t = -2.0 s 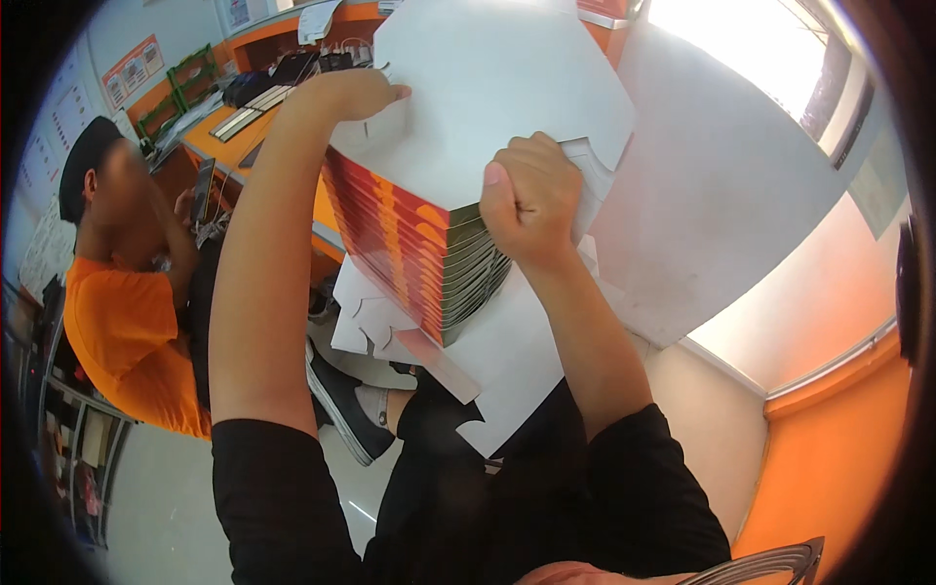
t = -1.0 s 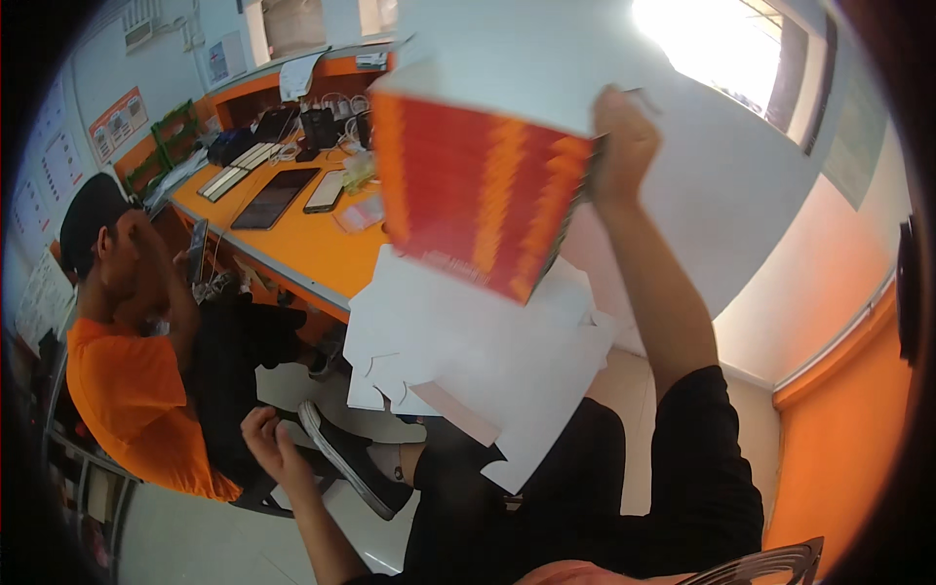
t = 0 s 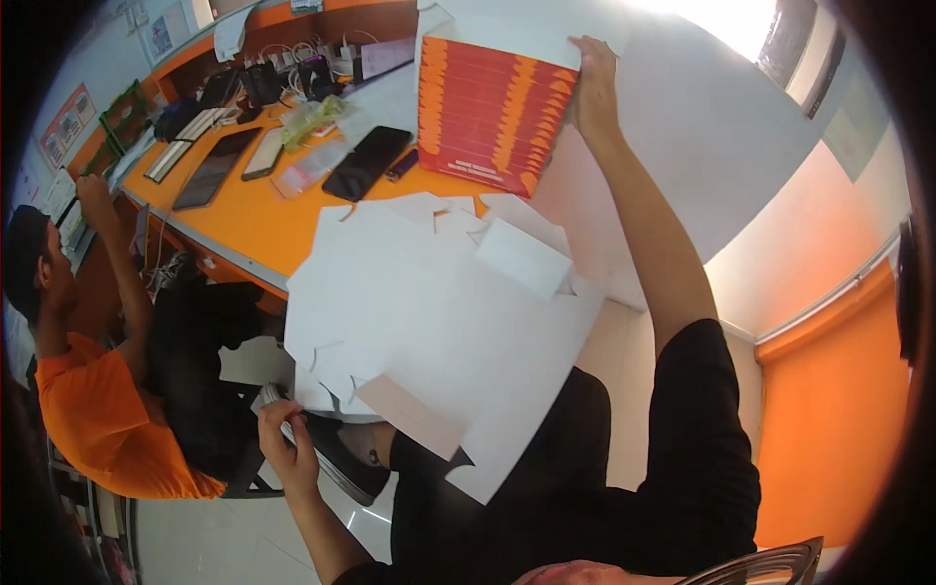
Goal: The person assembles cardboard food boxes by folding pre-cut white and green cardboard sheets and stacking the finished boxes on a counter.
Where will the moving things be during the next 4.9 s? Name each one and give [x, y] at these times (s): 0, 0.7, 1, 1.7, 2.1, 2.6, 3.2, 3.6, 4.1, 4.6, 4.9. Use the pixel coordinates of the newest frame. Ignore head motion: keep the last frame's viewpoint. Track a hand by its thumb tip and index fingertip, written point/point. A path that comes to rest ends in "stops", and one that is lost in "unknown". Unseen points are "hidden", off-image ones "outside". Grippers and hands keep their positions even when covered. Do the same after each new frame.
white, green and red cardboard box blank: [439, 329] [439, 329] [439, 329] [405, 340] [417, 326] [505, 222] [286, 375] [311, 380] [297, 409] [296, 390] [344, 380]
left hand: [295, 417]/[295, 407] [291, 445]/[290, 433] [326, 427]/[327, 412] [456, 470]/[405, 402] [452, 442]/[426, 405] [416, 446]/[397, 399] [273, 506]/[294, 448] [342, 502]/[354, 462] [385, 511]/[369, 486] [404, 498]/[394, 476] [394, 534]/[359, 464]
right hand: [576, 63]/[570, 46] [511, 195]/[522, 134] [439, 445]/[438, 405] [462, 384]/[496, 396] [480, 359]/[483, 369] [594, 281]/[571, 255] [482, 561]/[452, 541] [453, 491]/[478, 484] [451, 488]/[432, 465] [444, 498]/[430, 477] [596, 390]/[627, 283]

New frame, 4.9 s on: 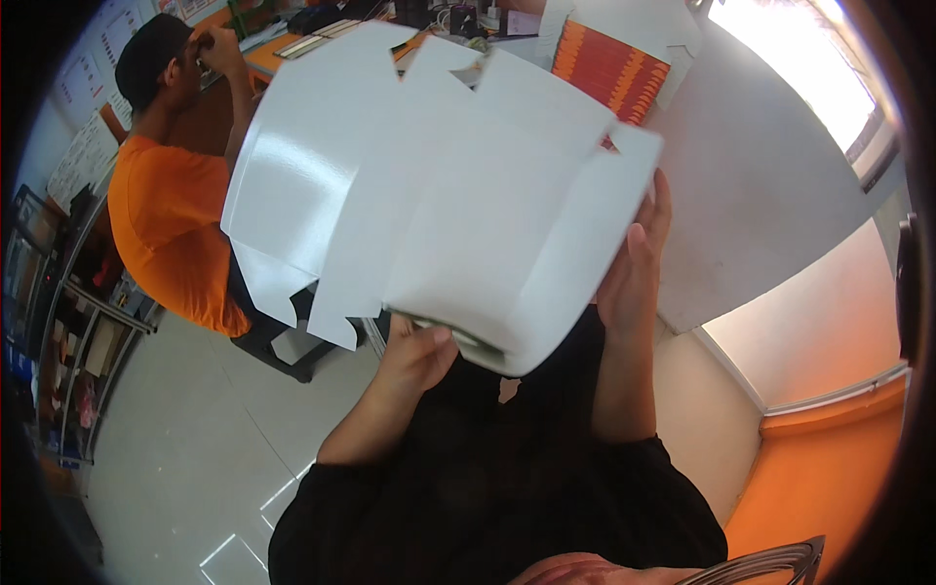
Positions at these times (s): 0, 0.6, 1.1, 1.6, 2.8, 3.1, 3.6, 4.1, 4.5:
white, green and red cardboard box blank: [446, 205] [407, 217] [398, 327] [420, 316] [449, 370] [488, 373] [479, 398] [474, 410] [436, 363]
left hand: [437, 333]/[434, 265] [416, 349]/[425, 310] [380, 342]/[374, 293] [431, 341]/[401, 298] [468, 410]/[462, 360] [486, 427]/[476, 362] [494, 441]/[478, 370] [491, 446]/[468, 367] [365, 481]/[374, 417]
right hand: [640, 221]/[669, 184] [567, 329]/[551, 275] [453, 396]/[442, 347] [475, 371]/[463, 336] [477, 364]/[468, 342] [489, 380]/[497, 358] [494, 417]/[492, 405] [487, 425]/[484, 415] [528, 298]/[500, 298]

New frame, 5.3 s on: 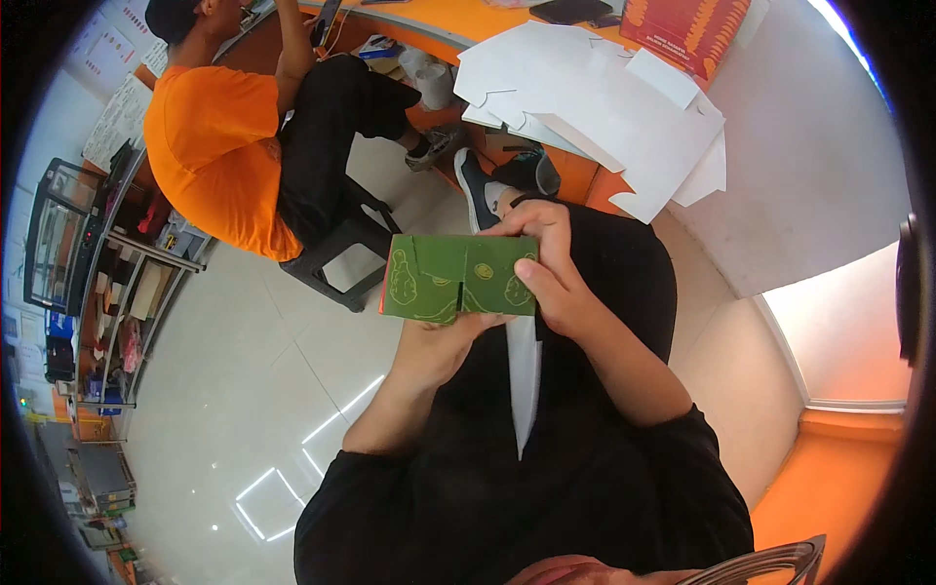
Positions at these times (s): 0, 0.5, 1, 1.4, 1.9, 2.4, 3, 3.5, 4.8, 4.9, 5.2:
white, green and red cardboard box blank: [465, 278] [442, 277] [448, 265] [447, 264] [487, 264] [440, 269] [431, 168] hidden outside outside outside
left hand: [472, 310]/[472, 255] [449, 331]/[436, 260] [435, 301]/[422, 235] [473, 321]/[462, 251] [414, 351]/[444, 167] [332, 294]/[349, 209] [320, 212]/[361, 155] outside outside outside outside
right hand: [510, 268]/[501, 227] [508, 323]/[487, 280] [522, 321]/[493, 290] [506, 311]/[513, 291] [531, 298]/[532, 270] [570, 174]/[496, 175] [536, 294]/[541, 169] unknown

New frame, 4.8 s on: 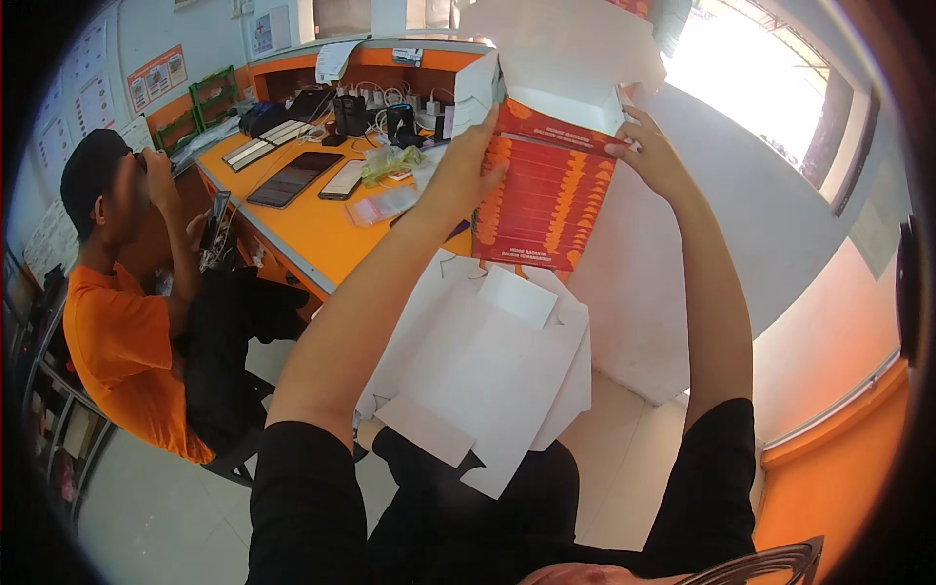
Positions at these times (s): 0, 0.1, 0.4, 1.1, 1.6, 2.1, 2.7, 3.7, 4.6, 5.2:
stack of nested red and green food boxes: [541, 197] [541, 197] [541, 197] [541, 197] [541, 197] [543, 198] [453, 262] [448, 374] [444, 367] [484, 298]
white, green and red cardboard box blank: [559, 110] [561, 108] [544, 110] [552, 108] [555, 121] [553, 129] [466, 187] [484, 264] [460, 291] [493, 198]
left hand: [507, 167]/[498, 105] [506, 166]/[498, 104] [498, 161]/[493, 109] [496, 156]/[501, 116] [476, 187]/[491, 158] [480, 265]/[467, 204] [471, 380]/[432, 329] [361, 233]/[380, 217] [365, 241]/[372, 210] [326, 208]/[280, 176]
right hand: [609, 148]/[618, 147] [613, 148]/[621, 146] [559, 133]/[562, 92] [528, 129]/[511, 94] [522, 143]/[510, 110] [503, 161]/[511, 137] [557, 300]/[570, 292] [453, 209]/[479, 187] [466, 239]/[472, 250] [624, 198]/[625, 169]

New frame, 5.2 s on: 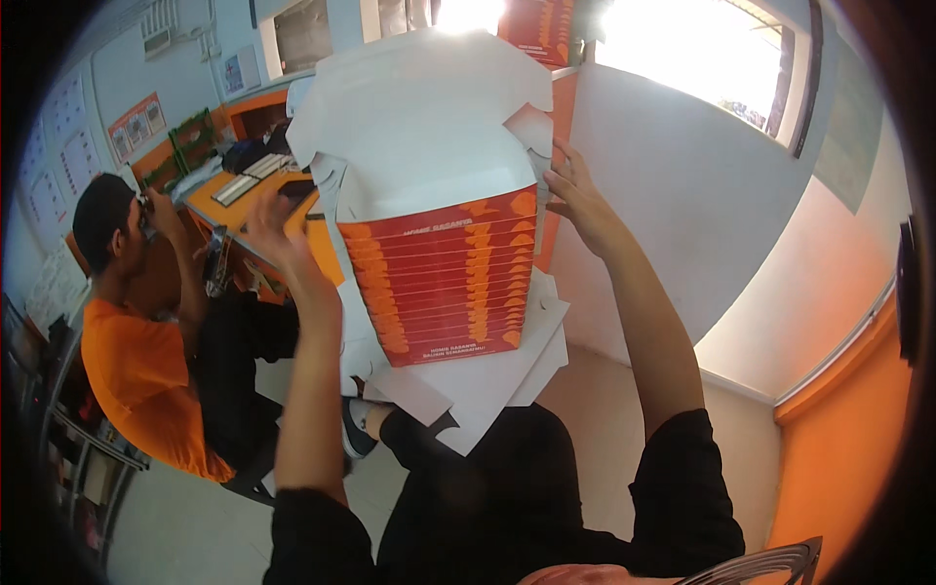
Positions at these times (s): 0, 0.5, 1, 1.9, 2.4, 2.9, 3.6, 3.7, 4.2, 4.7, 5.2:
stack of nested red and green food boxes: [443, 278] [455, 289] [456, 328] [446, 327] [418, 308] [405, 329] [404, 312] [426, 288] [477, 155] [453, 194] [453, 194]
white, green and red cardboard box blank: [436, 190] [449, 187] [457, 181] [430, 240] [444, 204] [432, 240] [423, 213] [450, 186] [494, 94] [492, 119] [492, 119]
left hand: [299, 216]/[259, 199] [361, 203]/[325, 138] [475, 248]/[435, 235] [452, 174]/[446, 210] [362, 161]/[349, 170] [379, 159]/[369, 152] [383, 164]/[367, 167] [316, 127]/[332, 143] [242, 444]/[254, 435] [282, 450]/[300, 420] [284, 527]/[318, 437]
right hand: [548, 168]/[553, 146] [576, 212]/[572, 187] [548, 254]/[541, 220] [586, 297]/[612, 273] [494, 229]/[503, 248] [479, 264]/[496, 286] [513, 231]/[524, 255] [559, 195]/[564, 223] [566, 96]/[571, 108] [569, 135]/[565, 113] [487, 451]/[440, 414]

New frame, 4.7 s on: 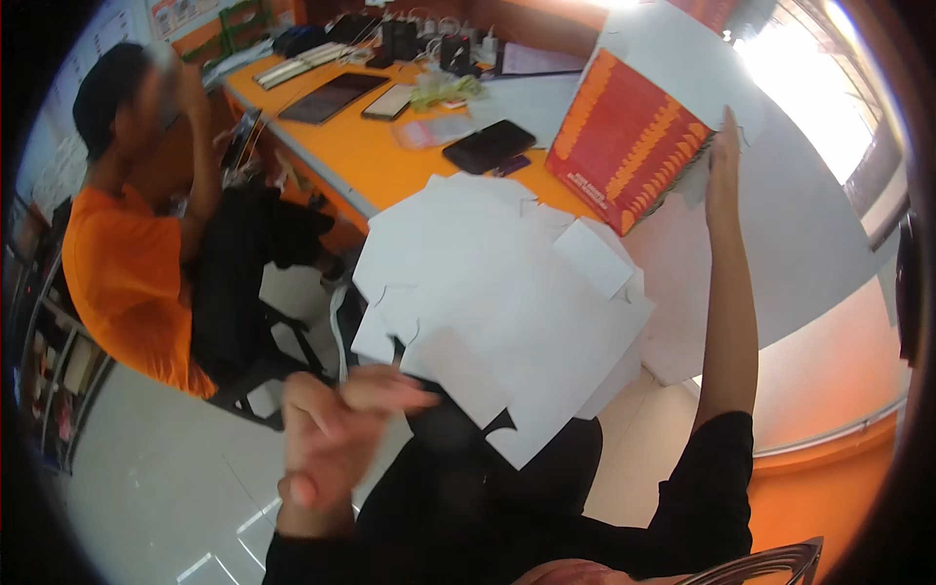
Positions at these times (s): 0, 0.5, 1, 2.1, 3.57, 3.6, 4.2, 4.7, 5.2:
white, green and red cardboard box blank: [497, 307] [497, 307] [605, 252] [430, 350] [462, 369] [462, 372] [468, 363] [409, 313] [331, 325]
left hand: [309, 486]/[338, 433] [305, 579]/[380, 494] [366, 503]/[412, 454] [366, 487]/[385, 410] [388, 429]/[355, 372] [392, 430]/[350, 370] [416, 433]/[360, 362] [381, 430]/[352, 373] [330, 454]/[337, 401]
right hand: [721, 133]/[718, 107] [527, 452]/[492, 402] [688, 392]/[689, 354] [650, 497]/[616, 378] [541, 441]/[554, 364] [542, 437]/[557, 360] [544, 440]/[561, 361] [672, 407]/[665, 363] [498, 462]/[473, 467]

